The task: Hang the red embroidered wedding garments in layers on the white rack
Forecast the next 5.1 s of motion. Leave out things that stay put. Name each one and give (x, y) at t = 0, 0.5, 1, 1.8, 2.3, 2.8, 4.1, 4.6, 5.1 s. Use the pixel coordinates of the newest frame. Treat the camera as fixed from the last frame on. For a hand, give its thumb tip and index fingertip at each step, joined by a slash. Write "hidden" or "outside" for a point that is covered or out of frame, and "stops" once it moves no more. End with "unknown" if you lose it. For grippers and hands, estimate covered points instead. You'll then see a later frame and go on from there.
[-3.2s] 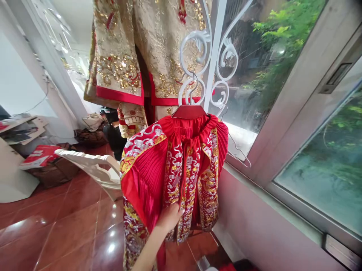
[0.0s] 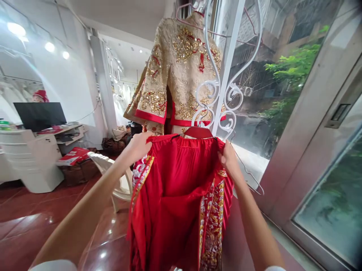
red embroidered skirt: (180, 199) (173, 201) (178, 215) (168, 241) (173, 243) (178, 244) (170, 203) (175, 213) (183, 210)
left hand: (150, 142)/(156, 141) (152, 135)/(154, 141) (145, 154)/(147, 156) (123, 188)/(129, 187) unknown

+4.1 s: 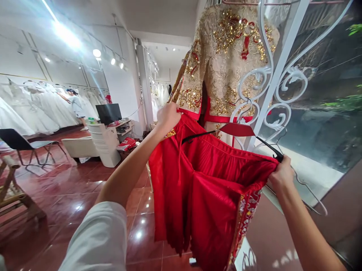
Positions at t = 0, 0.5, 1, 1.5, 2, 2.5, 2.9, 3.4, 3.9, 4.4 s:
red embroidered skirt: (204, 196) (208, 206) (218, 206) (229, 207) (229, 204) (211, 185) (198, 176) (204, 182) (219, 192) (228, 203)
red and black hanger: (236, 130) (234, 130) (235, 129) (237, 128) (237, 129) (233, 129) (228, 128) (228, 128) (233, 128) (239, 130)
left hand: (180, 114)/(177, 114) (212, 158)/(202, 153) (289, 149)/(274, 146) (295, 146)/(285, 146) (293, 144)/(282, 151) (286, 147)/(280, 150) (265, 148)/(269, 153) (265, 149)/(272, 153) (214, 136)/(208, 125) (213, 136)/(206, 140)
right hand: (282, 156)/(279, 158) (285, 164)/(277, 164) unknown

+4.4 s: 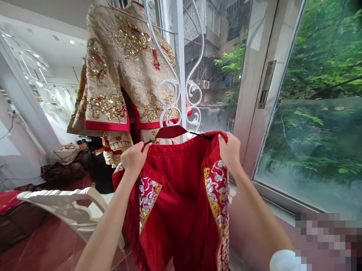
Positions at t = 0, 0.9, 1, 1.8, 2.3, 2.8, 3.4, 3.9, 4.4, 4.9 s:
red embroidered skirt: (178, 203) (172, 201) (171, 202) (178, 204) (170, 208) (169, 206) (168, 203) (167, 204) (165, 205) (164, 206)
red and black hanger: (171, 132) (170, 132) (170, 132) (172, 132) (169, 133) (163, 133) stops
left hand: (149, 145)/(144, 151) (149, 145)/(143, 152) (150, 144)/(143, 151) (144, 153)/(138, 146) (141, 164)/(142, 173) unknown
right hand: (219, 135)/(216, 140) (218, 153)/(217, 155) (223, 149)/(222, 152) (191, 130)/(190, 129) (164, 134)/(174, 129) (158, 134)/(172, 135) (161, 135)/(175, 135) (161, 134)/(174, 136) (160, 134)/(173, 136) (165, 134)/(171, 135)

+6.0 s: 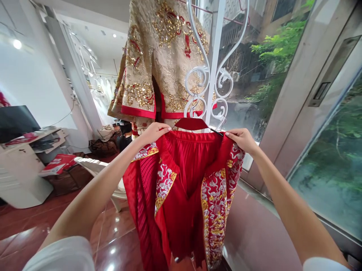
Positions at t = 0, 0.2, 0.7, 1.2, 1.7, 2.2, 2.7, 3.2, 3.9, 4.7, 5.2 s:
red embroidered skirt: (182, 196) (181, 193) (186, 190) (187, 193) (181, 196) (186, 195) (189, 199) (185, 197) (195, 193) (179, 195) (186, 192)
right hand: (226, 134)/(221, 136) (225, 130)/(222, 133) (223, 119)/(223, 123) (225, 130)/(220, 130) (235, 144)/(234, 141) (242, 139)/(242, 142) (242, 135)/(242, 136) (238, 152)/(234, 141) (270, 127)/(256, 124) (240, 147)/(235, 148) (248, 120)/(244, 119)

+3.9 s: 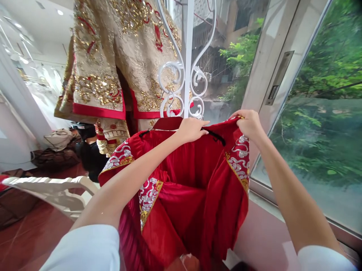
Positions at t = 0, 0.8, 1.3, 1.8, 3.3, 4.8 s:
red embroidered skirt: (178, 196) (161, 201) (169, 196) (175, 197) (176, 199) hidden
left hand: (208, 132)/(209, 122) (196, 126)/(190, 128) (194, 124)/(186, 128) (195, 125)/(191, 126) (150, 152)/(150, 147) unknown
right hand: (240, 123)/(229, 121) (217, 143)/(213, 144) (222, 117)/(219, 117) (216, 125)/(209, 129) (219, 149)/(218, 151) (163, 122)/(177, 127)

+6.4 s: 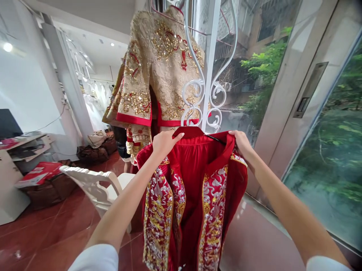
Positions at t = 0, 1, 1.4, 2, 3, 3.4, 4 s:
red embroidered skirt: (189, 199) (182, 197) (181, 192) (181, 200) (185, 192) (183, 191) (178, 185)
left hand: (184, 134)/(174, 136) (173, 191)/(180, 175) (163, 198)/(167, 183) (157, 216)/(164, 197) (186, 206)/(185, 194) (182, 237)/(184, 235) (182, 249)/(182, 256)
right hand: (230, 133)/(233, 138) (205, 179)/(205, 180) (197, 180)/(198, 171) (212, 199)/(209, 201) (207, 226)/(204, 220) (212, 223)/(212, 221) (194, 230)/(195, 233)

